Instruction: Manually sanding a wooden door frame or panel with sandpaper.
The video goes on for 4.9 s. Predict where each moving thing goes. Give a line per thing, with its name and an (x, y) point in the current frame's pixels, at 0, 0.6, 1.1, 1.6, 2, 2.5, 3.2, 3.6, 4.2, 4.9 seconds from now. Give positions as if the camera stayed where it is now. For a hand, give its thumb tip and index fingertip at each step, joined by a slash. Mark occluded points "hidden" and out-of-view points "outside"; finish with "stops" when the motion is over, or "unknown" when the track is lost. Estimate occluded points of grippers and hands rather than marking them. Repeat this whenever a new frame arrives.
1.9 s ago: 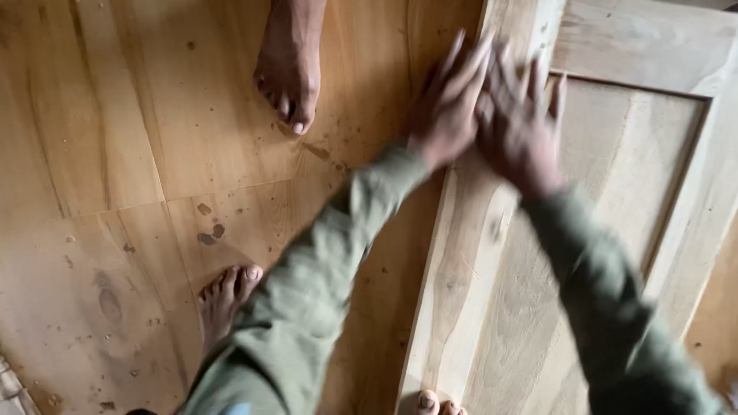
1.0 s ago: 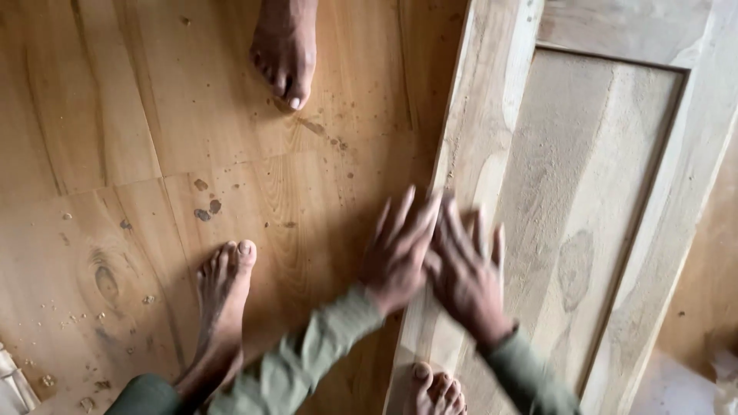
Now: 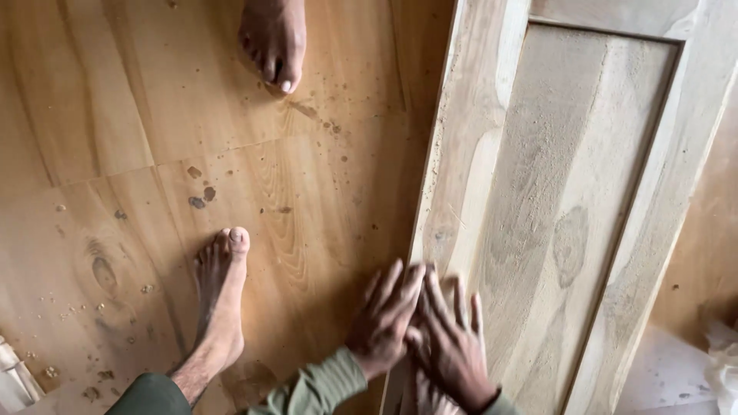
small reddish-brown sandpaper piece: (424, 282) (425, 273) (425, 266) (446, 262) (463, 260) (461, 180) (459, 53) (445, 149) (429, 262) (430, 255)
left hand: (421, 308)/(421, 277) (446, 86)/(454, 56) (418, 295)/(420, 254) (487, 82)/(497, 83) (441, 282)/(457, 258) (497, 16)/(503, 15) (425, 103)/(438, 67) (398, 92)/(403, 67) (406, 261)/(416, 238) (410, 253)/(419, 229)
right hand: (409, 324)/(426, 279) (449, 96)/(459, 56) (409, 307)/(420, 268) (497, 108)/(502, 81) (440, 301)/(460, 261) (512, 30)/(516, 7) (440, 104)/(453, 58) (470, 51)/(476, 15) (415, 301)/(435, 266) (436, 265)/(448, 239)

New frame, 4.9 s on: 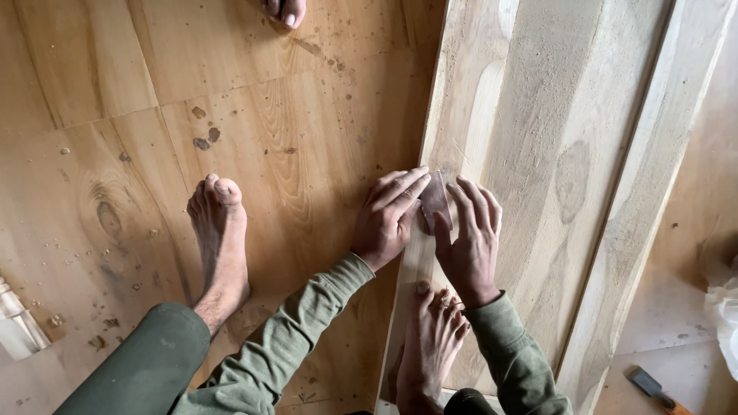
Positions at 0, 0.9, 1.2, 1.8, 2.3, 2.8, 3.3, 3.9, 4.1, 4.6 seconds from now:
small reddish-brown sandpaper piece: (435, 201) (464, 55) (475, 2) outside (449, 143) outside (440, 152) (442, 184) (443, 192) (444, 216)
left hand: (415, 199)/(424, 173) outside (490, 19)/outside outside (479, 63)/(459, 20) (473, 29)/(457, 3) (448, 200)/(441, 146) outside outside (426, 236)/(440, 208)
right hand: (440, 213)/(452, 186) outside (446, 64)/outside outside (430, 184)/(439, 132) (444, 30)/outside (432, 187)/(434, 147) outside outside (439, 252)/(447, 216)

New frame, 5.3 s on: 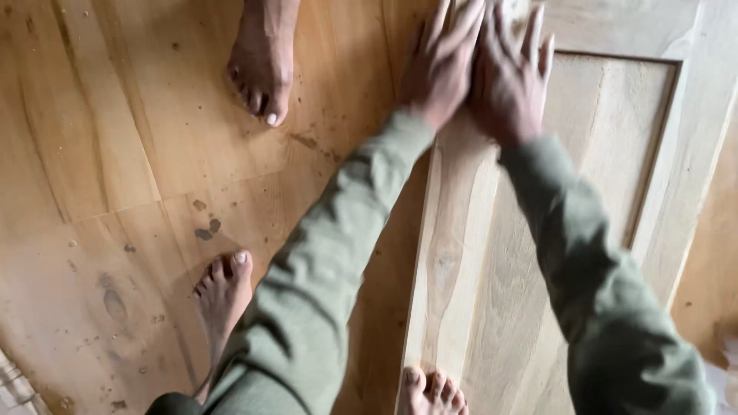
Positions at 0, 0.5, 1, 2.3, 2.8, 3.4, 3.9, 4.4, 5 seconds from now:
small reddish-brown sandpaper piece: (446, 286) (443, 279) (490, 156) hidden (454, 124) (444, 211) (436, 284) (482, 102) (468, 139)
left hand: (466, 31)/(478, 4) (426, 292)/(435, 284) (465, 172)/(482, 151) (460, 21)/(470, 2) (435, 138)/(449, 105) (465, 25)/(472, 25) (423, 305)/(429, 282) (463, 118)/(473, 96) (447, 158)/(455, 132)
right hand: (472, 57)/(489, 11) (441, 306)/(443, 273) (472, 191)/(486, 153) (476, 29)/outside (444, 155)/(455, 111) (477, 62)/(475, 15) (423, 325)/(435, 282) (470, 145)/(476, 111) (452, 175)/(464, 135)

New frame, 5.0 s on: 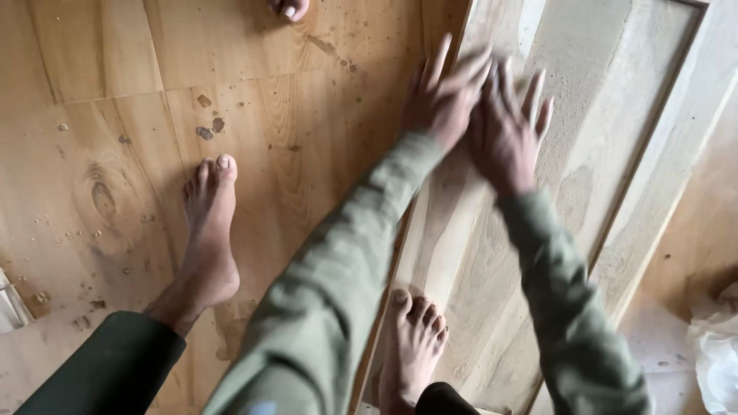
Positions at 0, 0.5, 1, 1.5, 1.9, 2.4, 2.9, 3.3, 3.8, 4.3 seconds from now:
small reddish-brown sandpaper piece: (494, 71) (469, 199) (520, 29) (465, 135) outside outside (458, 73) outside outside outside
left hand: (471, 90)/(482, 64) (448, 209)/(462, 192) (498, 50)/(512, 23) (445, 149)/(459, 127) (482, 9)/outside outside (446, 80)/(460, 50) outside outside outside
right hand: (473, 106)/(490, 69) (448, 232)/(468, 196) (492, 79)/(511, 40) (446, 169)/(464, 131) (480, 37)/outside outside (449, 106)/(465, 59) outside outside outside

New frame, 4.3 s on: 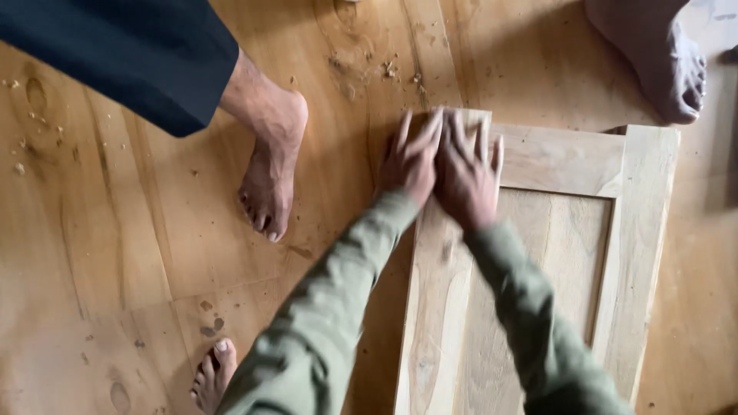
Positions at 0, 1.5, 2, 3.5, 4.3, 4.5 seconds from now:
small reddish-brown sandpaper piece: (446, 127) (449, 216) (439, 256) (427, 306) outside outside
left hand: (426, 149)/(441, 129) (432, 237)/(442, 210) (418, 269)/(430, 252) (419, 310)/(425, 288) outside/(312, 394) outside/(312, 392)
right hand: (434, 163)/(443, 123) (437, 251)/(445, 216) (427, 280)/(432, 246) (425, 319)/(428, 290) outside outside

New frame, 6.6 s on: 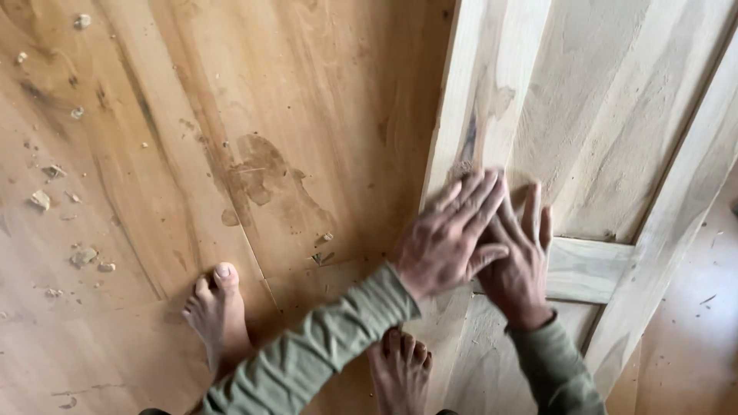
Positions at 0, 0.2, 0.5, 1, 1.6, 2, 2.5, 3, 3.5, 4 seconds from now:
small reddish-brown sandpaper piece: hidden hidden hidden hidden (406, 192) (381, 188) (414, 225) (472, 207) (495, 202) hidden
left hand: (507, 242)/(503, 173) (528, 136)/(531, 67) (522, 215)/(512, 142) (513, 210)/(510, 150) (469, 349)/(459, 275) (390, 208)/(372, 164) (425, 224)/(418, 212) (476, 243)/(472, 201) (493, 266)/(487, 195) (520, 130)/(512, 52)
right hand: (482, 210)/(489, 179) (487, 137)/(484, 116) (460, 193)/(459, 168) (479, 173)/(497, 133) (439, 314)/(459, 278) (460, 260)/(467, 232) (418, 279)/(447, 241) (467, 252)/(489, 211) (468, 257)/(487, 223) (489, 60)/(499, 49)

